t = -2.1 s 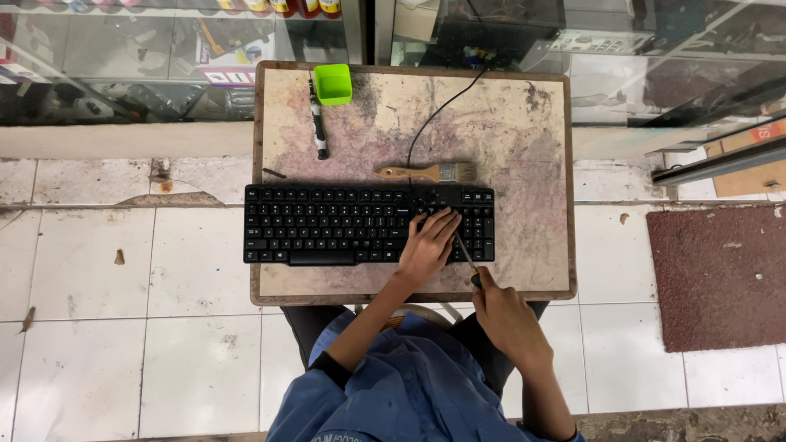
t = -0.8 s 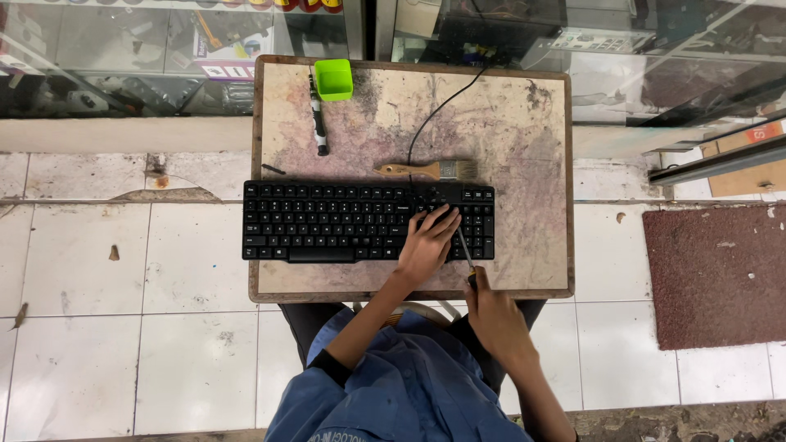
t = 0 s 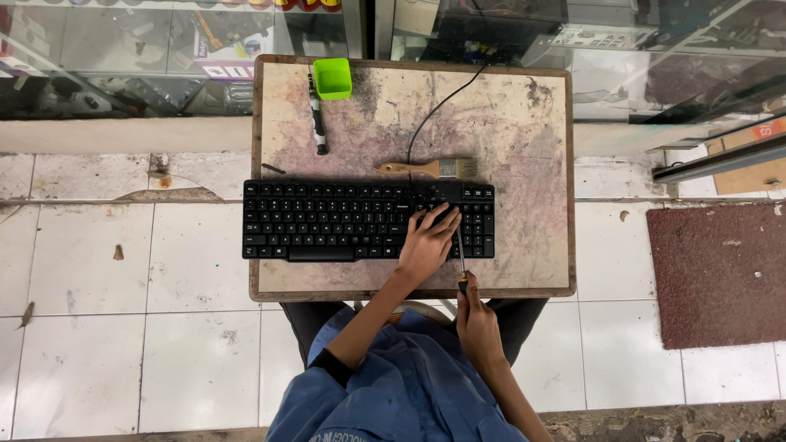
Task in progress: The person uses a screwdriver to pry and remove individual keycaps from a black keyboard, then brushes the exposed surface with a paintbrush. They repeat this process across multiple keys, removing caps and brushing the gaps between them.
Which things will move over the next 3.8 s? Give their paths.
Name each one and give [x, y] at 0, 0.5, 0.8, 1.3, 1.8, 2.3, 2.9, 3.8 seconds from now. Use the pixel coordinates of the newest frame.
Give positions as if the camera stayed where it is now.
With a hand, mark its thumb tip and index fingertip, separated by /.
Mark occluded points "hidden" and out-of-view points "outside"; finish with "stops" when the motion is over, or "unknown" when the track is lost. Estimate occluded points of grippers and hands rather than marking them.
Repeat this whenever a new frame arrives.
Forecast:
yellow and black screwdriver: [463, 271] [463, 271] [463, 272] [482, 270] [484, 267] [487, 256] [475, 270] [474, 271]
right hand: [458, 299]/[467, 271] [462, 297]/[467, 272] [461, 299]/[468, 273] [484, 303]/[487, 274] [486, 295]/[490, 269] [494, 272]/[501, 259] [469, 299]/[480, 271] [471, 299]/[479, 272]

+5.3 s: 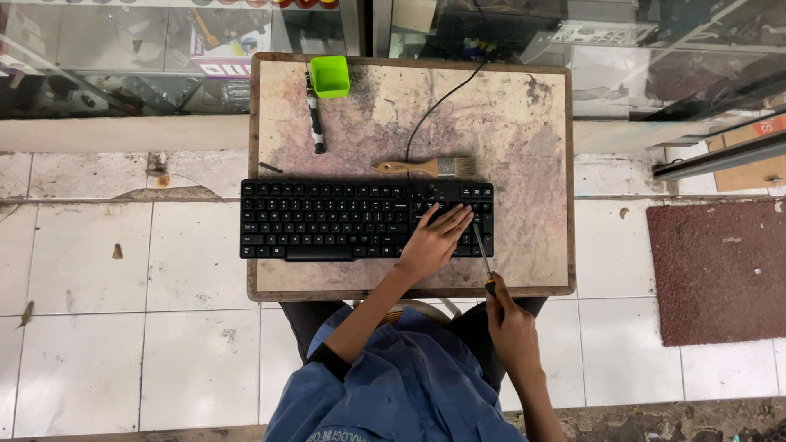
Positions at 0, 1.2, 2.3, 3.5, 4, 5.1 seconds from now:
yellow and black screwdriver: [486, 269] [486, 265] [479, 275] [496, 275] [522, 236] [523, 266]
left hand: [461, 238]/[473, 214] [456, 236]/[472, 218] [464, 233]/[484, 217] [462, 229]/[477, 206] [452, 223]/[461, 206] [452, 208]/[453, 212]
right hand: [488, 302]/[492, 274] [495, 282]/[501, 265] [475, 297]/[484, 272] [497, 294]/[502, 269] [521, 247]/[525, 225] [465, 211]/[459, 208]

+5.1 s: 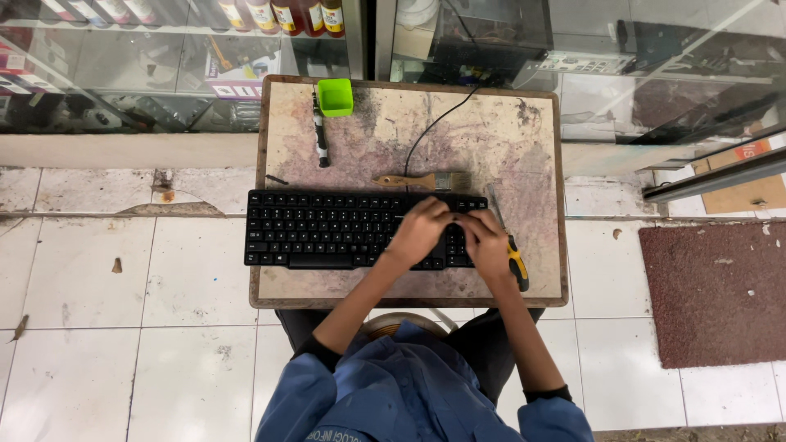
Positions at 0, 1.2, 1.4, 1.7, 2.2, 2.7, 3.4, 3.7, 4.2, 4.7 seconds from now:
wooden-handled paintbrush: [425, 182] [445, 160] [491, 171] [493, 216] [485, 226] [470, 202] [456, 199] [470, 201] [454, 194] [485, 206]
left hand: [450, 218]/[450, 223] [360, 200]/[361, 192] [368, 204]/[366, 192] [381, 211]/[369, 189] stops
right hand: [462, 221]/[456, 218] [451, 177]/[445, 164] [480, 167]/[497, 145] [476, 212]/[489, 208] [484, 229]/[480, 219] [455, 220]/[470, 221] [471, 214]/[464, 191] [448, 208]/[461, 213] [459, 214]/[463, 203] [462, 208]/[472, 220]

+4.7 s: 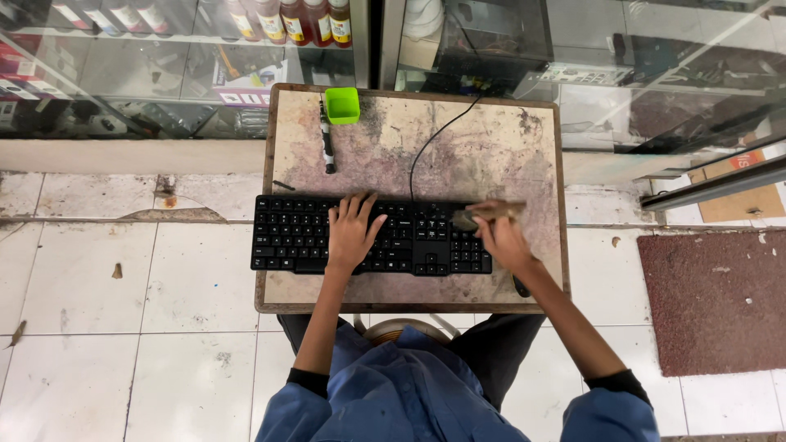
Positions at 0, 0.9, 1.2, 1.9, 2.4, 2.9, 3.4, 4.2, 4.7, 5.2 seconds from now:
wooden-handled paintbrush: [488, 212] [468, 203] [523, 212] [485, 230] [513, 220] [489, 235] [492, 217] [485, 206] [500, 212] [467, 200]
right hand: [465, 214]/[475, 226] [469, 216]/[467, 196] [514, 208]/[515, 204] [476, 231]/[489, 235] [494, 213]/[514, 216] [475, 228]/[475, 229] [486, 211]/[490, 214] [471, 205]/[478, 225] [482, 205]/[508, 191] [454, 208]/[468, 185]

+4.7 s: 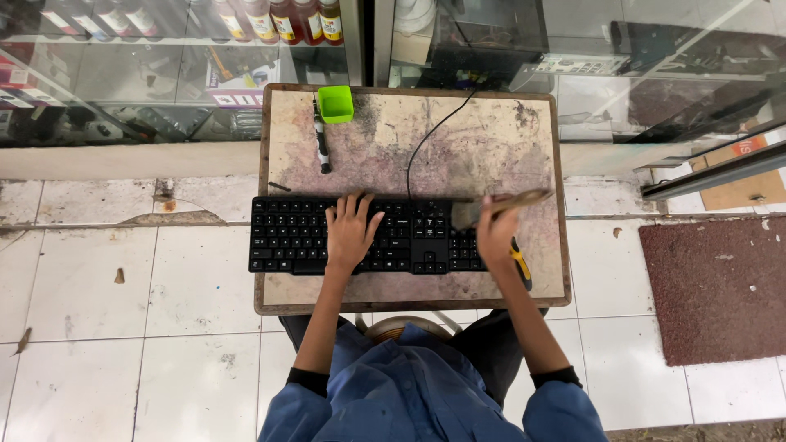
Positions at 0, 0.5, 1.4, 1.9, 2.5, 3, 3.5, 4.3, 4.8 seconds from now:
wooden-handled paintbrush: [499, 206] [464, 196] [498, 222] [488, 230] [495, 215] [507, 210] [448, 175] stops
left hand: [383, 213]/[370, 197] [384, 213]/[370, 199] [384, 213]/[370, 200] [381, 213]/[370, 199] [325, 203]/[352, 190] [316, 202]/[344, 193] [334, 202]/[349, 198] stops
right hand: [480, 200]/[506, 186] [452, 204]/[465, 181] [487, 214]/[497, 216] [479, 225]/[484, 233] [476, 211]/[490, 210] [493, 202]/[508, 204] [443, 181]/[449, 163] [443, 178]/[458, 165] [518, 264]/[541, 252]

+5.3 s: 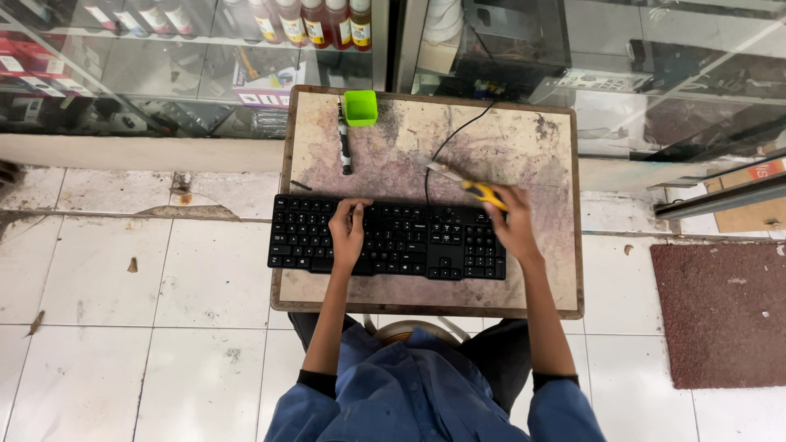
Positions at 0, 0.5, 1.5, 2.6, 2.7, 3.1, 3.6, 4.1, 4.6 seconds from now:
yellow and black screwdriver: [470, 187] [419, 191] stops
right hand: [486, 200]/[486, 185] [431, 200]/[424, 187] [386, 218]/[384, 215] [437, 245]/[433, 242] [441, 250]/[433, 248] [432, 263]/[430, 262] [427, 250]/[426, 249] stops

